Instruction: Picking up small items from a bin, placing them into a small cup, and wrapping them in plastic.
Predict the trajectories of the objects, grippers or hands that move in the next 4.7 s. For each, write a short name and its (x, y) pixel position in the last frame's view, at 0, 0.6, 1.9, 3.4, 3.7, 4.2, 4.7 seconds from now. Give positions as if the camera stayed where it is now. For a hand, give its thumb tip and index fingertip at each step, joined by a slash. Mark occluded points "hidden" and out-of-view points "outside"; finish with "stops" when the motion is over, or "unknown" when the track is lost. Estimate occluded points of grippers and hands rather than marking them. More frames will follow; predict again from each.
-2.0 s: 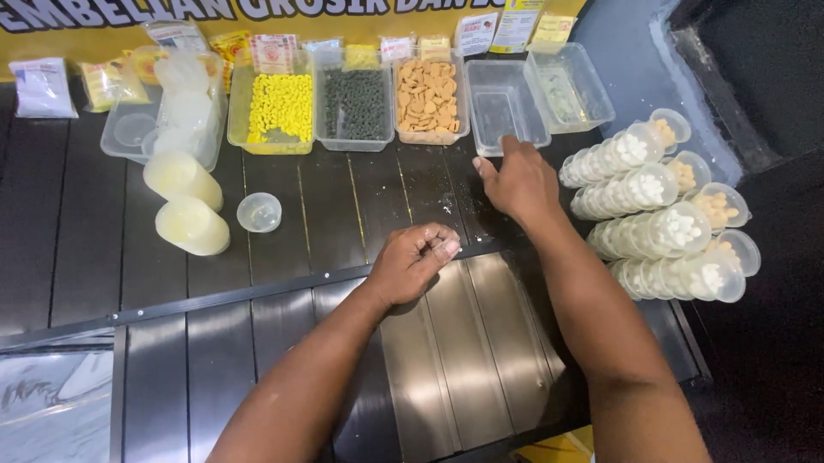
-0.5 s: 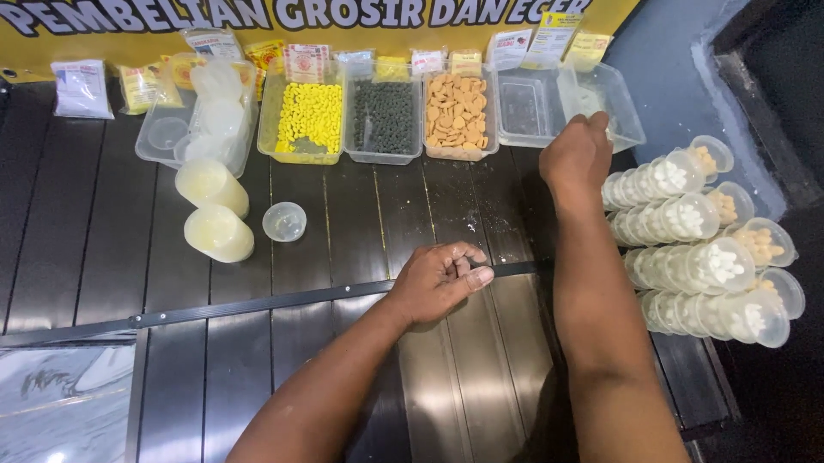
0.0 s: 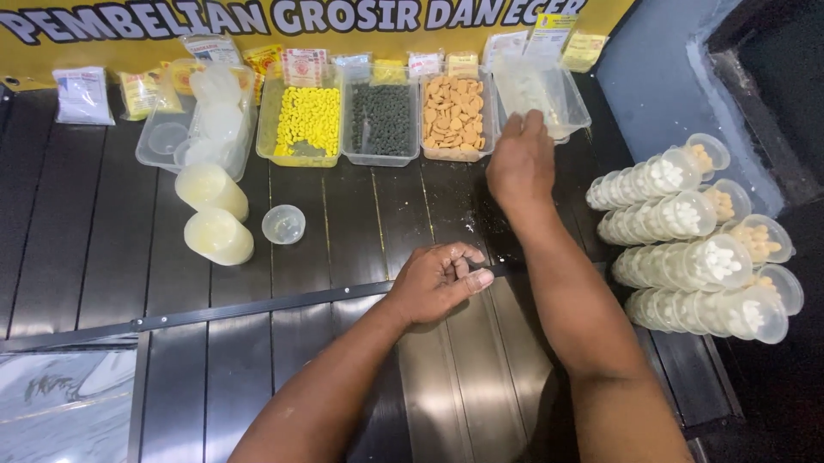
cloudy empty plastic bin: (541, 98) (538, 106) (543, 116) stops
small clear plastic cup: (283, 224) (283, 224) (283, 224) (405, 205) (399, 217) (408, 219) (406, 216)
left hand: (486, 278)/(481, 262) (490, 285)/(480, 264) (474, 243)/(458, 241) (415, 219)/(393, 192) (428, 221)/(392, 186) (439, 223)/(406, 186) (437, 220)/(405, 185)
right hand: (509, 145)/(516, 122) (500, 133)/(506, 110) (302, 267)/(287, 252) (408, 223)/(409, 228) (420, 164)/(420, 159) (437, 139)/(444, 122) (448, 142)/(446, 135)

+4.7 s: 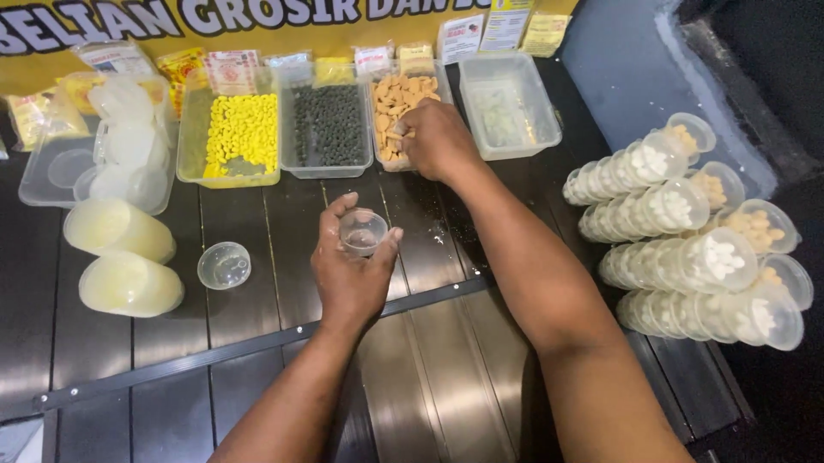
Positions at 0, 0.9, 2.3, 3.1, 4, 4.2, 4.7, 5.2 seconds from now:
pinch of orange tablets: hidden (359, 227) (365, 232) (380, 236) (368, 230) (370, 230) (371, 232) (386, 236)
left hand: (396, 235)/(355, 198) (401, 239)/(356, 204) (401, 237)/(357, 201) (411, 249)/(376, 205) (397, 243)/(366, 199) (399, 241)/(366, 195) (394, 243)/(365, 199) (413, 243)/(375, 217)
right hand: (406, 143)/(402, 135) (376, 221)/(363, 218) (404, 144)/(407, 142) (407, 141)/(405, 131) (408, 145)/(414, 128) (410, 150)/(411, 140) (407, 150)/(407, 136) (415, 144)/(411, 134)

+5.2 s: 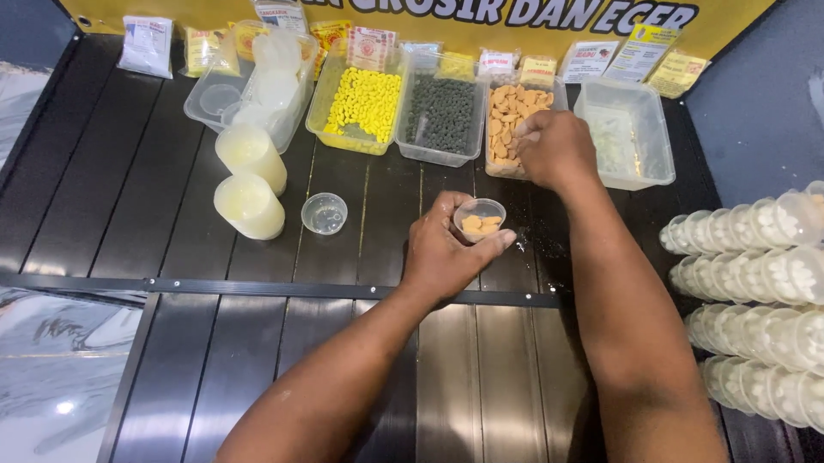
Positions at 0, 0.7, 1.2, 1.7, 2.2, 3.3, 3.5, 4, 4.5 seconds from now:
small clear plastic cup: (479, 221) (464, 213) (466, 216) (458, 213) (454, 211) (466, 219) (470, 220) hidden hidden
pinch of orange tablets: (480, 225) (465, 219) (464, 219) (457, 217) (453, 215) (464, 223) (470, 226) hidden hidden
left hand: (506, 238)/(474, 205) (485, 229)/(455, 191) (485, 240)/(457, 191) (481, 227)/(451, 194) (478, 226)/(448, 192) (500, 250)/(447, 179) (496, 247)/(453, 191) (456, 222)/(436, 190) (464, 215)/(455, 199)
right hand: (522, 150)/(520, 140) (480, 193)/(475, 185) (484, 199)/(476, 195) (472, 199)/(463, 189) (464, 203)/(460, 194) (483, 179)/(479, 169) (450, 186)/(449, 173) (293, 191)/(286, 178) (302, 196)/(305, 185)

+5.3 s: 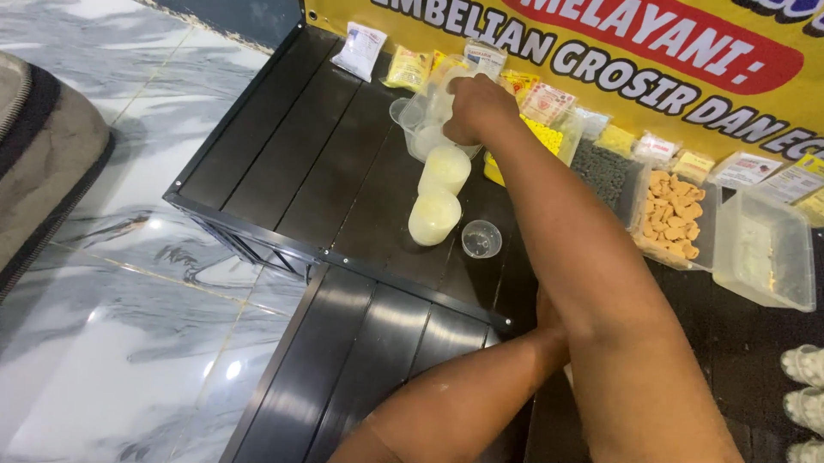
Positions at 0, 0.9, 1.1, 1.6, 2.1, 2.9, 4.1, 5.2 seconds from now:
small clear plastic cup: hidden hidden hidden (609, 287) (608, 289) (631, 295) (623, 297) (624, 315)
small clear round lid: hidden hidden (496, 89) (599, 216) (623, 287) (634, 291) (624, 292) (626, 311)
pinch of orange tablets: hidden hidden hidden (606, 292) (604, 288) (628, 296) (624, 300) (622, 320)
left hand: (590, 282)/(575, 260) (604, 297)/(592, 280) (610, 303)/(598, 266) (636, 319)/(612, 255) (618, 319)/(610, 244) (639, 321)/(648, 269) (630, 282)/(630, 268) (640, 292)/(637, 277)
right hand: (447, 132)/(450, 89) (467, 97)/(483, 105) (486, 103)/(494, 88) (623, 221)/(615, 217) (627, 304)/(628, 303) (630, 295)/(642, 272) (633, 296)/(625, 278) (626, 304)/(618, 293)

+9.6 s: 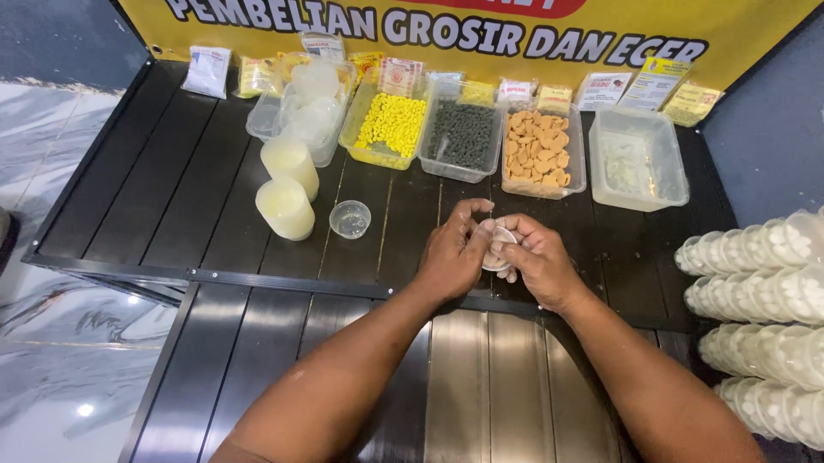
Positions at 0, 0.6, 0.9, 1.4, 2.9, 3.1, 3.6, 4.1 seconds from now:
right hand: (497, 247)/(491, 233) (498, 251)/(492, 233) (499, 248)/(494, 230) (500, 242)/(500, 226) (485, 259)/(496, 228) (484, 263)/(495, 233) (481, 271)/(494, 235) (471, 271)/(489, 241)

